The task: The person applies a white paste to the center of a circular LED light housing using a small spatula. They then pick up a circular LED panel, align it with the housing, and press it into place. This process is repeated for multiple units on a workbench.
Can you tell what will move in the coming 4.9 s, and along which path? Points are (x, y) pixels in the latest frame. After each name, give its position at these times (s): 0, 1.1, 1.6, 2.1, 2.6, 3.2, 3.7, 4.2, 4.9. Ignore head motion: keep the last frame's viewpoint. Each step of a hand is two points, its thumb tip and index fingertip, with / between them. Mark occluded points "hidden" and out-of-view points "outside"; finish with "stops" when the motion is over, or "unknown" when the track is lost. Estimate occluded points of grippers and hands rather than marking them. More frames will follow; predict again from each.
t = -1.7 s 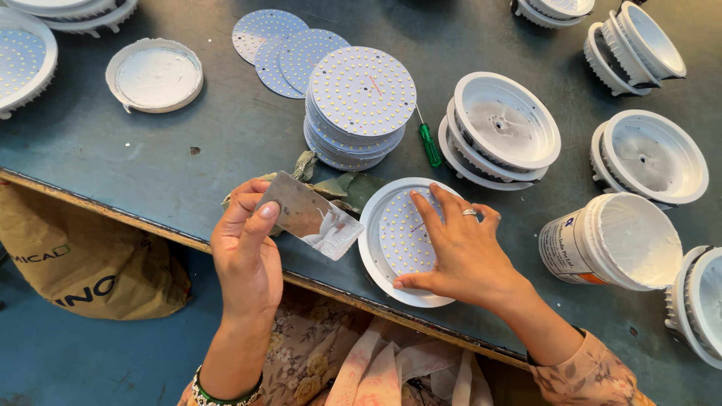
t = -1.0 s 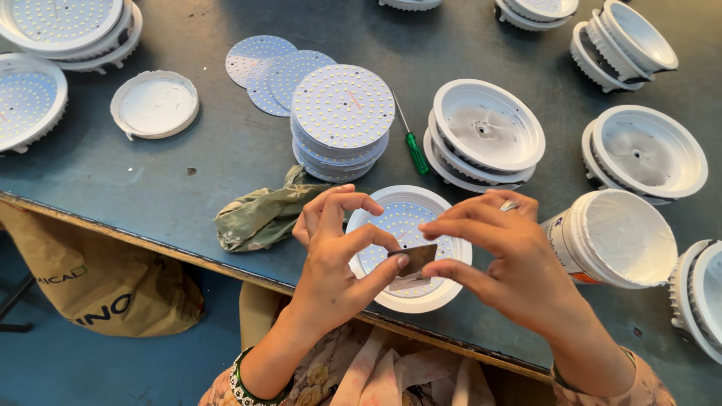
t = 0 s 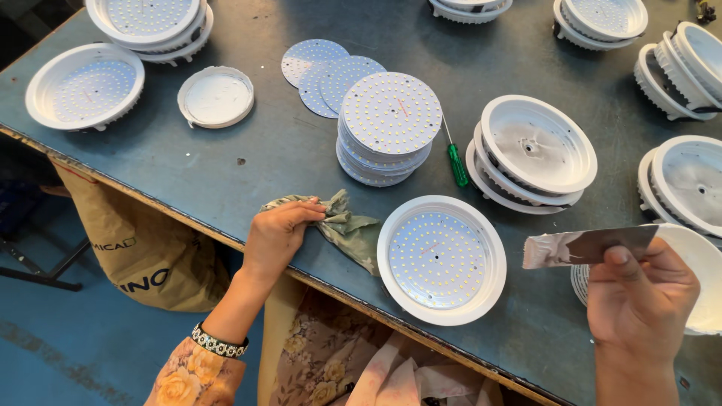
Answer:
small metal spatula: (589, 246) (631, 275) (654, 282) (600, 283) (576, 288) hidden hidden hidden (525, 298)
white housing with LED panel fitted: (441, 259) (441, 259) (441, 259) (441, 259) (439, 265) outside outside outside outside
green camouflage cloth: (333, 223) (318, 217) (315, 208) (328, 178) stops
empty white round housing: (537, 144) (537, 144) (537, 144) (537, 144) (537, 144) (537, 144) (537, 144) (537, 144) (528, 156)
left hand: (309, 215)/(319, 210) (273, 210)/(301, 186) (275, 187)/(270, 171) (363, 221)/(361, 203) (392, 227)/(390, 221) outside (412, 3)/(401, 3) (457, 11)/(439, 17) (485, 122)/(480, 112)
right hand: (615, 258)/(618, 253) (644, 290)/(648, 285) (645, 302)/(642, 290) (606, 299)/(598, 280) (579, 296)/(570, 290) (536, 300)/(526, 291) unknown

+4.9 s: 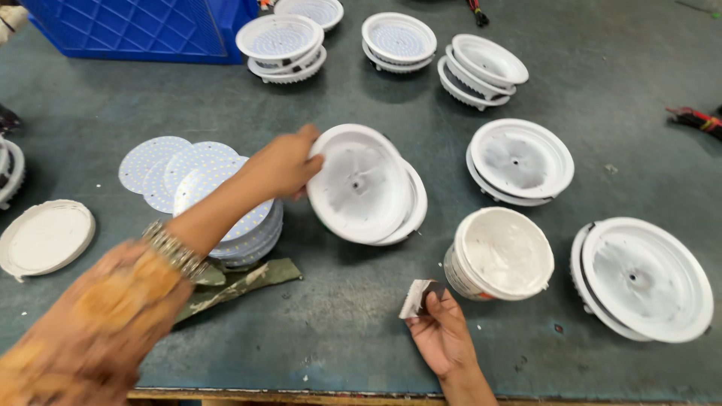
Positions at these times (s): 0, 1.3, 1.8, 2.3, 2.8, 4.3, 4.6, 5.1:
small metal spatula: (419, 299) hidden (513, 239) (517, 248) hidden (396, 283) (380, 283) (381, 283)
empty white round housing: (358, 184) (369, 321) stops
left hand: (319, 162)/(314, 152) (320, 322)/(310, 295) (322, 324)/(312, 296) (323, 327)/(309, 292) (324, 329)/(303, 289) (329, 295)/(333, 278) (335, 298)/(338, 279) (339, 300)/(342, 279)
right hand: (434, 298)/(424, 291) (495, 259)/(470, 261) (544, 248)/(520, 236) (540, 255)/(523, 242) (503, 267)/(481, 269) (442, 299)/(422, 279) (398, 295)/(388, 279) (393, 295)/(384, 281)

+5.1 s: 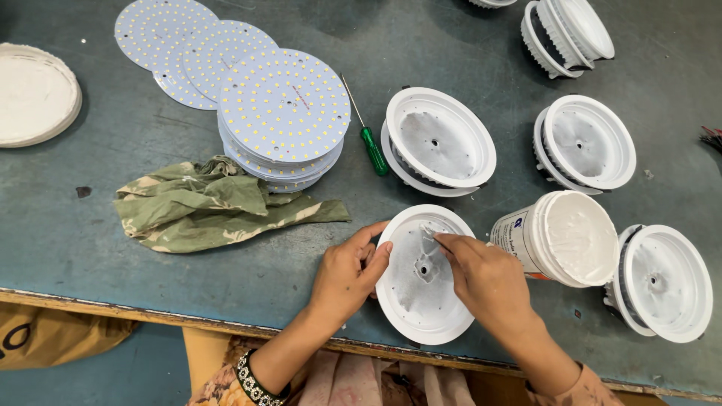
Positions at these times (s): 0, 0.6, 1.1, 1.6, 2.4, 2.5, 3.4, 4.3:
small metal spatula: (434, 238) (433, 241) (440, 256) (426, 267) (419, 241) (413, 239) (412, 294) (414, 247)
empty white round housing: (426, 273) (426, 272) (428, 272) (424, 272) (423, 271) (422, 271) (417, 261) (403, 277)
left hand: (389, 247)/(390, 225) (387, 246)/(387, 222) (386, 247)/(385, 223) (383, 244)/(384, 224) (382, 240)/(386, 223) (381, 239)/(385, 222) (374, 233)/(379, 215) (359, 253)/(349, 235)
right hand: (446, 253)/(439, 237) (460, 268)/(450, 249) (469, 276)/(452, 259) (456, 290)/(440, 266) (443, 263)/(427, 246) (436, 256)/(423, 241) (442, 315)/(419, 304) (436, 262)/(425, 247)

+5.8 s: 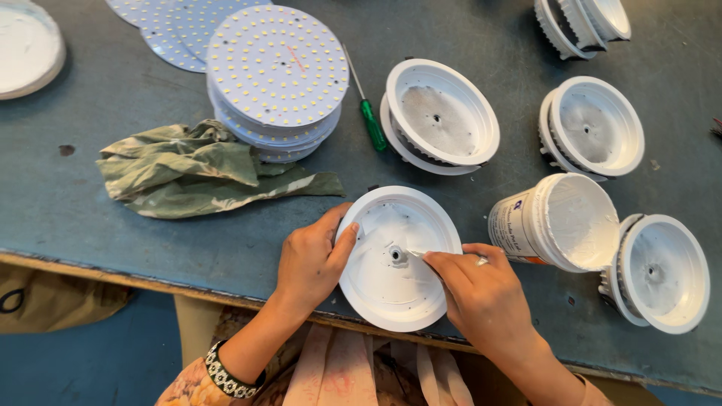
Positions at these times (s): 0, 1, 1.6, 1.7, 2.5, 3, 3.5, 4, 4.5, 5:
small metal spatula: (417, 255) (415, 242) (508, 280) (531, 286) hidden hidden (590, 218) (590, 215) (590, 213) (574, 204)
empty white round housing: (399, 258) (398, 259) (417, 260) stops
round LED panel with metal back: (278, 65) (278, 65) (278, 65) (278, 65) (185, 158) (151, 191) (392, 263) (302, 259) (375, 273) (421, 282)
left hand: (355, 226)/(357, 206) (356, 226)/(357, 207) (374, 216)/(356, 183) (376, 197)/(350, 152) unknown
right hand: (444, 285)/(429, 263) (445, 261)/(428, 246) (528, 302)/(525, 282) (553, 306)/(553, 288) (538, 223)/(521, 218) (585, 225)/(552, 219) (618, 235)/(601, 216) (562, 244)/(533, 248) (619, 225)/(605, 209) (581, 213)/(571, 202)

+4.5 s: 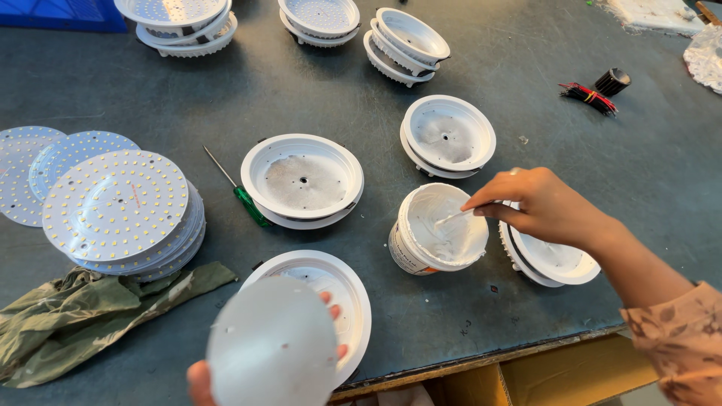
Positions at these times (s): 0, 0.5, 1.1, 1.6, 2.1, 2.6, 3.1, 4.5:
small metal spatula: (456, 215) (449, 209) (454, 210) (458, 211) (469, 212) (435, 282) (377, 313) (347, 327)
round LED panel with metal back: (272, 347) (318, 339) (271, 352) (294, 352) (356, 325) (360, 312) (325, 315) (309, 325)
left hand: (249, 318)/(313, 277) (250, 329)/(313, 278) (209, 343)/(267, 276) (239, 334)/(285, 266) (284, 308)/(342, 258) (287, 294)/(347, 247) (250, 308)/(316, 245) (235, 335)/(296, 250)
right hand: (480, 218)/(465, 208) (457, 215)/(447, 208) (437, 228)/(439, 224) (470, 213)/(460, 200) (508, 217)/(490, 205) (483, 284)/(465, 276) (418, 324)/(400, 314) (390, 338)/(366, 335)

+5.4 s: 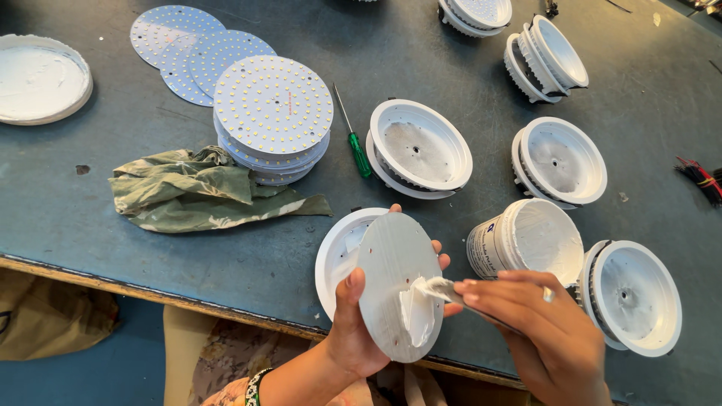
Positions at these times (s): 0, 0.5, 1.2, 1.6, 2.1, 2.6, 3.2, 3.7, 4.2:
small metal spatula: (444, 291) (432, 326) (422, 340) (413, 295) (414, 287) (399, 248) (390, 270) (395, 249) (361, 264)
round LED panel with metal back: (400, 286) (384, 280) (374, 274) (380, 282) (374, 291) (387, 305) (381, 291) (377, 297) (362, 297)
left hand: (350, 268)/(393, 211) (335, 271)/(376, 206) (322, 256)/(366, 204) (329, 272)/(375, 205) (328, 291)/(371, 216) (341, 304)/(387, 229) (333, 277)/(400, 245) (328, 301)/(368, 218) (309, 310)/(353, 215)
right hand: (492, 313)/(478, 296) (462, 334)/(452, 318) (455, 359)/(450, 343) (461, 308)/(447, 300) (458, 300)/(453, 291) (443, 262)/(428, 251) (430, 282)/(418, 275) (441, 262)/(428, 249) (408, 275)/(391, 269)

